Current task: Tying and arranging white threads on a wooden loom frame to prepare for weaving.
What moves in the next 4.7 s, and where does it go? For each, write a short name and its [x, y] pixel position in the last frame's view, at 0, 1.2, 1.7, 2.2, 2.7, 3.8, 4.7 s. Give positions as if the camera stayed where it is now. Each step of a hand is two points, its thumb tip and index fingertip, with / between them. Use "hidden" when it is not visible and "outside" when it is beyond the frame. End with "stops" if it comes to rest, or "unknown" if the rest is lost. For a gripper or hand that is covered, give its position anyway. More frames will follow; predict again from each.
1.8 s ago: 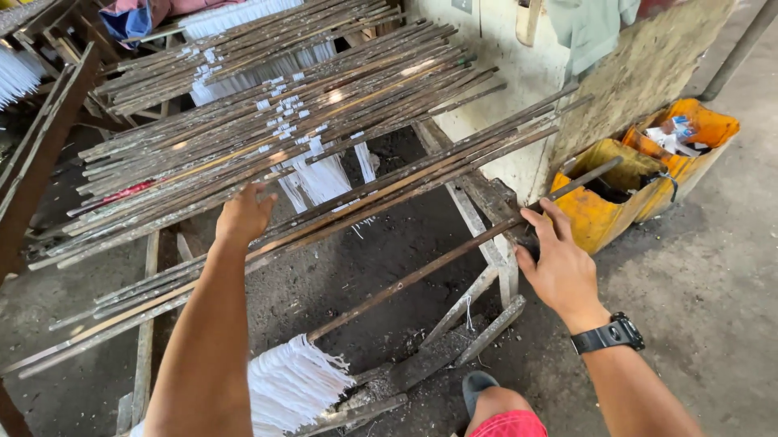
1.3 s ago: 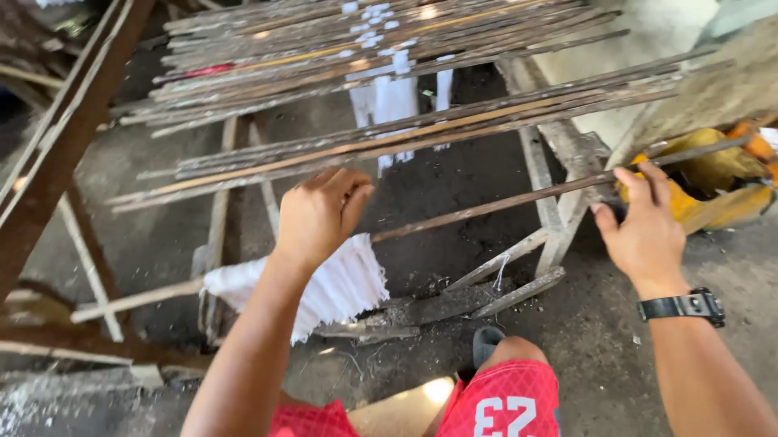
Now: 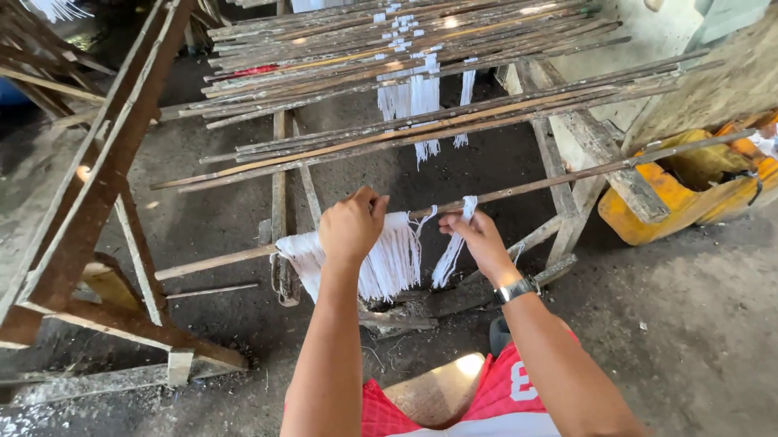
small bunch of white threads: [455, 243] [462, 253] [460, 245] [481, 236] [484, 246] [458, 246] [459, 242]
left hand: [385, 204]/[374, 211] [456, 239]/[460, 236] [442, 243]/[441, 245] [437, 239]/[436, 240] [434, 264]/[447, 264] [435, 260]/[438, 265] [426, 235]/[433, 240]
right hand: [449, 218]/[445, 215] [501, 221]/[497, 219] [462, 238]/[463, 232] [482, 225]/[483, 220] [467, 247]/[466, 237] [443, 252]/[441, 255] [441, 254]/[442, 257]

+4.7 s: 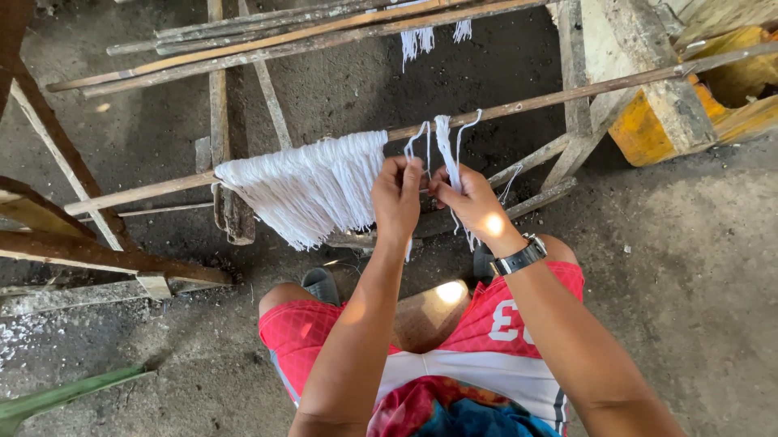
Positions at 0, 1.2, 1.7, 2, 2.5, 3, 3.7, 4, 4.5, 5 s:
small bunch of white threads: [450, 170] [435, 159] [456, 164] [462, 178] [470, 174] [452, 177] stops
left hand: [409, 162]/[419, 168] [415, 284]/[412, 283] [424, 194]/[430, 198] [421, 225]/[431, 235] [426, 215]/[432, 206] [458, 169]/[458, 164] [446, 179]/[447, 178] [449, 177]/[453, 174] [447, 174]/[449, 173] [456, 182]/[454, 176]
right hand: [428, 184]/[428, 188] [411, 161]/[417, 163] [437, 162]/[432, 155] [443, 201]/[438, 196] [475, 189]/[466, 171] [519, 142]/[517, 140] [478, 157]/[470, 160] [453, 170]/[460, 160] [467, 165]/[469, 164] [472, 172]/[472, 165]

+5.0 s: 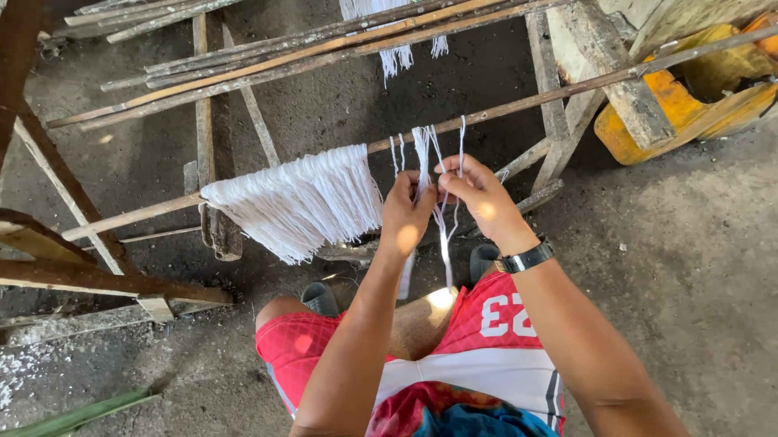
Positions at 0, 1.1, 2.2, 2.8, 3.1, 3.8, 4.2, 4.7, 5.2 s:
left hand: [430, 188]/[429, 183] [424, 281]/[416, 275] [420, 184]/[423, 187] [431, 191]/[424, 195] [427, 204]/[421, 204] [426, 208]/[433, 192] [425, 170]/[426, 172] [419, 166]/[422, 170] [424, 171]/[427, 179]
right hand: [443, 177]/[443, 172] [421, 182]/[420, 182] [432, 173]/[433, 163] [423, 180]/[424, 174] [426, 195]/[425, 192] [432, 200]/[433, 198] [437, 190]/[436, 187] [428, 190]/[429, 181] [432, 162]/[430, 158]

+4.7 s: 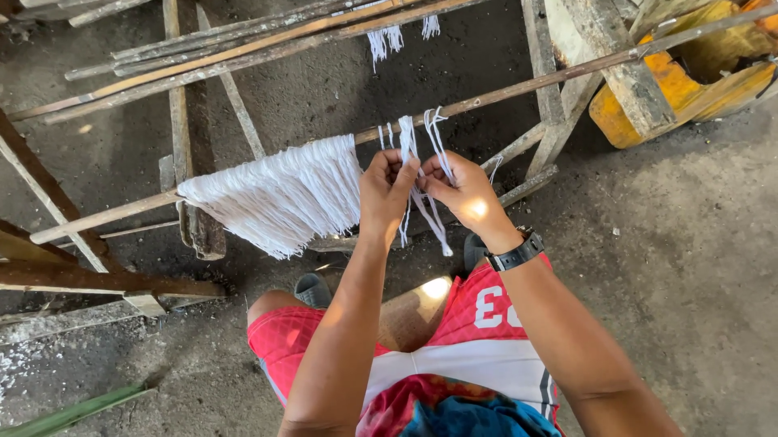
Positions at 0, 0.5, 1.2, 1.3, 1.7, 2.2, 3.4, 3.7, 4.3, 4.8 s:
small bunch of white threads: [417, 180] [417, 169] [411, 166] [411, 164] [410, 163] [409, 171] [420, 176] [415, 178] [415, 169] [427, 171]
left hand: [410, 158]/[413, 162] [415, 162]/[418, 171] [398, 157]/[405, 160] [410, 158]/[411, 158] [407, 168]/[407, 166] [393, 195]/[377, 179] [411, 227]/[427, 227] [419, 241]/[424, 240] [407, 191]/[415, 194] [437, 201]/[442, 199]
right hand: [419, 183]/[421, 173] [423, 153]/[421, 149] [432, 144]/[428, 153] [428, 149]/[425, 154] [413, 181]/[417, 164] [422, 200]/[424, 196] [433, 200]/[427, 191] [431, 206]/[433, 207] [447, 185]/[447, 169] [428, 177]/[429, 164]

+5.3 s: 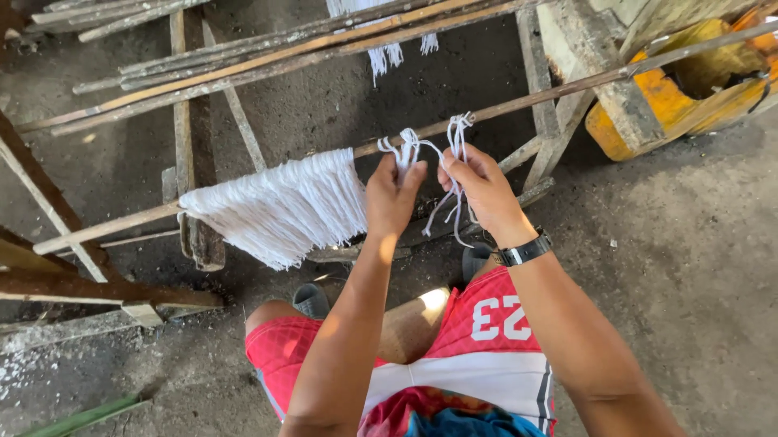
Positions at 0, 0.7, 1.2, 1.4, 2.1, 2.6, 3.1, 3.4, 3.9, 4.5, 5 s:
small bunch of white threads: [421, 164] [424, 164] [420, 164] [422, 161] [439, 165] [460, 181] [457, 174] [454, 179] [450, 177] [455, 174] [423, 165]
left hand: [418, 169]/[409, 170] [413, 166]/[415, 166] [387, 162]/[397, 163] [387, 161]/[394, 165] [392, 174]/[390, 165] [431, 214]/[425, 199] [452, 175]/[455, 179] [447, 177]/[449, 180] [426, 175]/[440, 178] [433, 216]/[439, 211] [405, 172]/[385, 176]
right hand: [445, 160]/[442, 167] [423, 165]/[423, 160] [441, 145]/[438, 153] [447, 134]/[451, 133] [446, 168]/[445, 160] [466, 175]/[466, 174] [465, 192]/[471, 172] [463, 189]/[468, 180] [467, 185]/[464, 180] [445, 146]/[441, 147] [405, 171]/[404, 167]

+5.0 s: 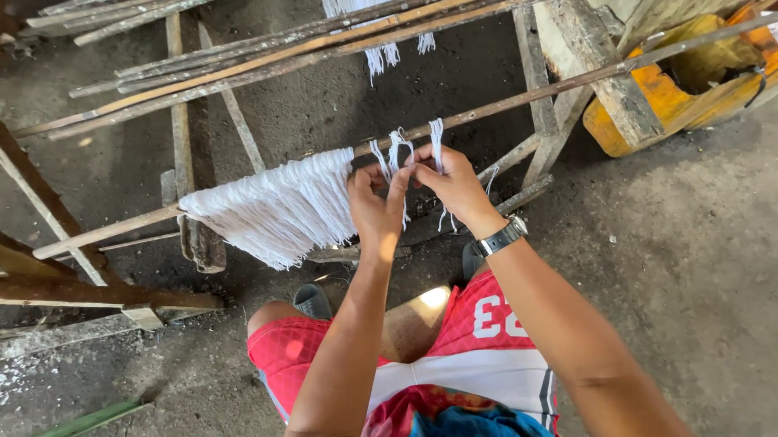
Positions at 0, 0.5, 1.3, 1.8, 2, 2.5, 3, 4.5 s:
small bunch of white threads: [423, 163] [440, 160] [453, 176] [458, 179] [457, 180] [455, 180] [454, 179] [403, 183]
left hand: [405, 170]/[386, 174] [413, 188]/[403, 180] [439, 190]/[439, 186] [453, 191]/[453, 193] [454, 195]/[455, 196] [447, 198]/[447, 200] [448, 198]/[449, 196] [397, 230]/[401, 207]
right hand: [406, 169]/[404, 165] [452, 147]/[453, 149] [460, 194]/[456, 185] [468, 198]/[466, 194] [466, 202]/[464, 199] [469, 199]/[467, 200] [465, 206]/[462, 208] [401, 187]/[395, 183]

